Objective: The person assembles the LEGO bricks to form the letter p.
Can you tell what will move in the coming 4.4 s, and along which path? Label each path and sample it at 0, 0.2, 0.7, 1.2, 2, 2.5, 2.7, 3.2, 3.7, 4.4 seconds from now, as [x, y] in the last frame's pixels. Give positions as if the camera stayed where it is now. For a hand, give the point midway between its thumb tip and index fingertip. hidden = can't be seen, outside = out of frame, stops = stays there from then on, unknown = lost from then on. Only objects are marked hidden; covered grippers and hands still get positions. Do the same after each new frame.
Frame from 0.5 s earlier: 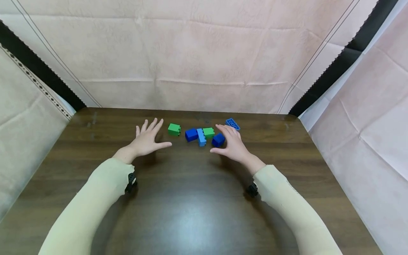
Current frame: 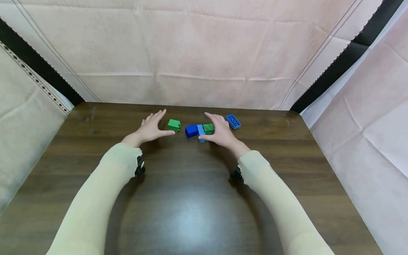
green square LEGO brick: [174, 125] [174, 125] [174, 125] [174, 126] [171, 130] [169, 129] [169, 130] [177, 136] [185, 145] [196, 156]
dark blue square LEGO brick: [191, 131] [191, 131] [191, 131] [191, 130] [189, 130] [193, 127] [194, 128] [201, 130] [208, 132] [215, 136]
left hand: [169, 121] [169, 119] [172, 121] [174, 125] [169, 129] [168, 128] [168, 130] [174, 136] [184, 146] [194, 157]
right hand: [201, 125] [196, 124] [189, 124] [188, 129] [186, 130] [189, 127] [190, 127] [196, 130] [201, 132] [211, 136]

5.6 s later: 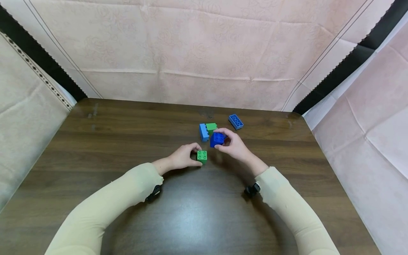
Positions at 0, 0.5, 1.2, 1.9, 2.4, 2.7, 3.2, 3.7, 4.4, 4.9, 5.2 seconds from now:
dark blue square LEGO brick: [217, 140] [212, 143] [206, 148] [205, 149] [204, 149] [204, 149] [204, 150] [203, 150] [203, 150] [201, 150] [198, 149]
right hand: [214, 139] [209, 143] [204, 148] [203, 149] [201, 149] [201, 149] [201, 150] [202, 148] [202, 149] [209, 135] [206, 135]

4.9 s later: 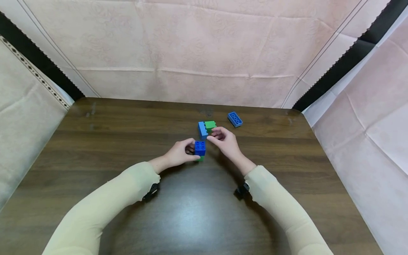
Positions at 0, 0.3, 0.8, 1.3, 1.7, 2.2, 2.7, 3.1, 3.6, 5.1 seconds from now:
light blue long LEGO brick: [202, 130] [202, 130] [202, 130] [200, 130] [198, 132] [201, 133] [204, 133] [208, 130] [211, 130] [208, 140]

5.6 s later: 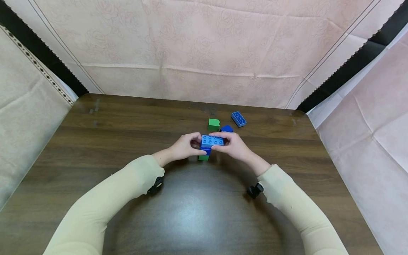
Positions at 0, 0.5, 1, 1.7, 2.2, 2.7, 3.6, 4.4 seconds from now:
right hand: [209, 141] [208, 143] [208, 144] [202, 142] [201, 144] [205, 142] [210, 144] [230, 125]

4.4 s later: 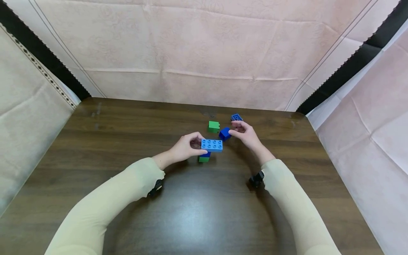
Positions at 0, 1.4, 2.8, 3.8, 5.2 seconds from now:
dark blue square LEGO brick: [225, 134] [227, 133] [227, 131] [225, 128] [209, 137]
right hand: [229, 127] [226, 134] [223, 131] [222, 127] [207, 136]

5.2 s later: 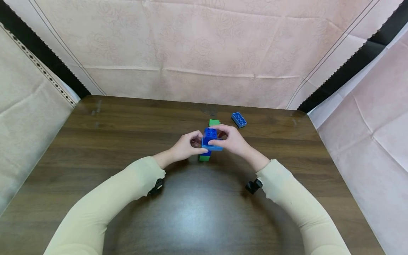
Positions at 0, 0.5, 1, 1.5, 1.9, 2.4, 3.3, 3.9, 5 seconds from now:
right hand: [207, 135] [206, 137] [205, 138] [204, 134] [203, 135] [202, 136] [203, 137] [216, 123] [213, 122]

